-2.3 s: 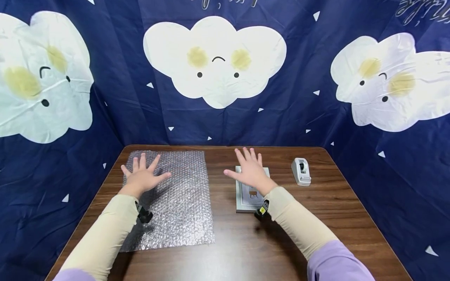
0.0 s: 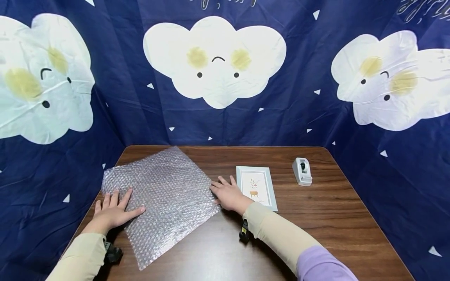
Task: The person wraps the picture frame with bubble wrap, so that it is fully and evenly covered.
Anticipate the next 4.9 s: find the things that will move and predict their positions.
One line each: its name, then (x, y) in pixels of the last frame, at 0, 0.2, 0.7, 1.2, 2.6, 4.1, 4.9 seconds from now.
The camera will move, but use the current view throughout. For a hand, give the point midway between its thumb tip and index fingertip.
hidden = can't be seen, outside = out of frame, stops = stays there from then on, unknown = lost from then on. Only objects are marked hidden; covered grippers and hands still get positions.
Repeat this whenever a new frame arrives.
clear bubble wrap sheet: (162, 200) (164, 200) (171, 198) (177, 196) stops
left hand: (128, 199) (130, 203) (132, 201) (128, 203) (146, 184) (243, 196) (245, 196)
right hand: (206, 195) (210, 193) (220, 189) (225, 186) (231, 173) (268, 195) (268, 196)

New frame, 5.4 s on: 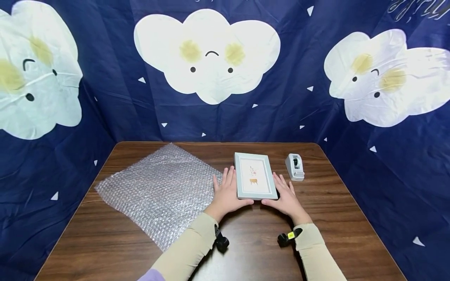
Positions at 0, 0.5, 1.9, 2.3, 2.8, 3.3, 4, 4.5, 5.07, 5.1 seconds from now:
clear bubble wrap sheet: (167, 192) (167, 192) (167, 192) (167, 192) (167, 192) (170, 194) (189, 193) (209, 189) (213, 192) (213, 191)
light blue picture frame: (255, 176) (241, 167) (182, 168) (170, 173) (166, 181) (166, 182) (188, 180) (210, 178) (214, 181) (214, 181)
left hand: (238, 185) (223, 178) (162, 179) (150, 186) (145, 192) (146, 194) (169, 193) unknown
right hand: (261, 187) (247, 179) (189, 177) (178, 183) (173, 189) (173, 191) (195, 189) (215, 186) (220, 189) (220, 189)

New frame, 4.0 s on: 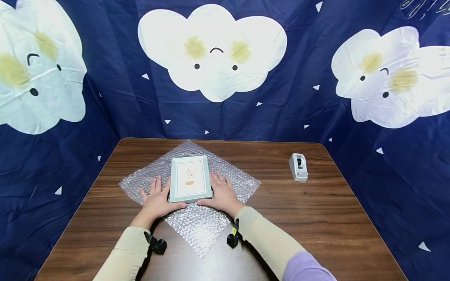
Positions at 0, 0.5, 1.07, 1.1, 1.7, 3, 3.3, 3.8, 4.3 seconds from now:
clear bubble wrap sheet: (191, 191) (211, 188) (215, 190) stops
light blue picture frame: (191, 179) (212, 176) (216, 180) stops
right hand: (197, 188) (217, 185) (222, 188) (222, 188) (222, 190) (239, 218) stops

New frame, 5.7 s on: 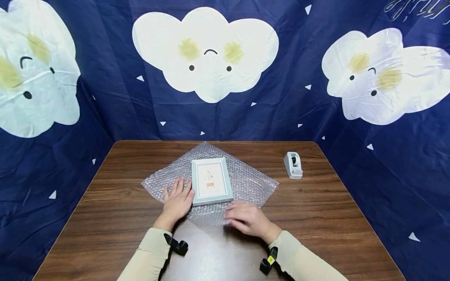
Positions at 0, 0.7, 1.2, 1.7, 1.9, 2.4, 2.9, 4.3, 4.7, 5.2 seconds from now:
clear bubble wrap sheet: (211, 187) (209, 180) (209, 178) (209, 178) (209, 178) (210, 178) (210, 177) (209, 177) (209, 177) (210, 183)
right hand: (220, 221) (215, 190) (213, 174) (211, 168) (211, 170) (210, 173) (211, 169) (215, 161) (217, 155) (222, 156)

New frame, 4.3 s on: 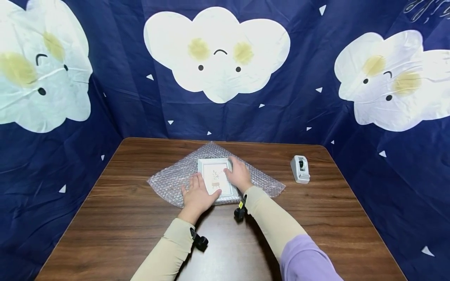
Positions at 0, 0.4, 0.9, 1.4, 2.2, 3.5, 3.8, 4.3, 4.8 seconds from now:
right hand: (221, 162) (223, 155) (228, 157) (226, 158) (213, 146) (208, 157) (209, 163) (208, 171) (208, 177)

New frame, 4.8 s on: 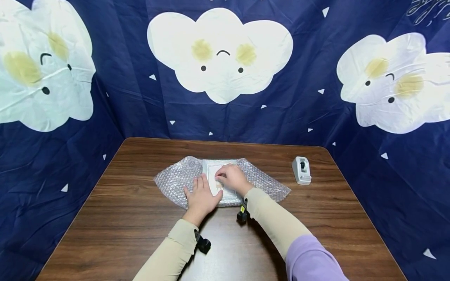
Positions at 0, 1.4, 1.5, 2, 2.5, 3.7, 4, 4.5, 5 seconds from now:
right hand: (209, 178) (212, 182) (212, 182) (212, 181) (218, 174) (274, 181) (277, 187) (252, 185) (248, 185)

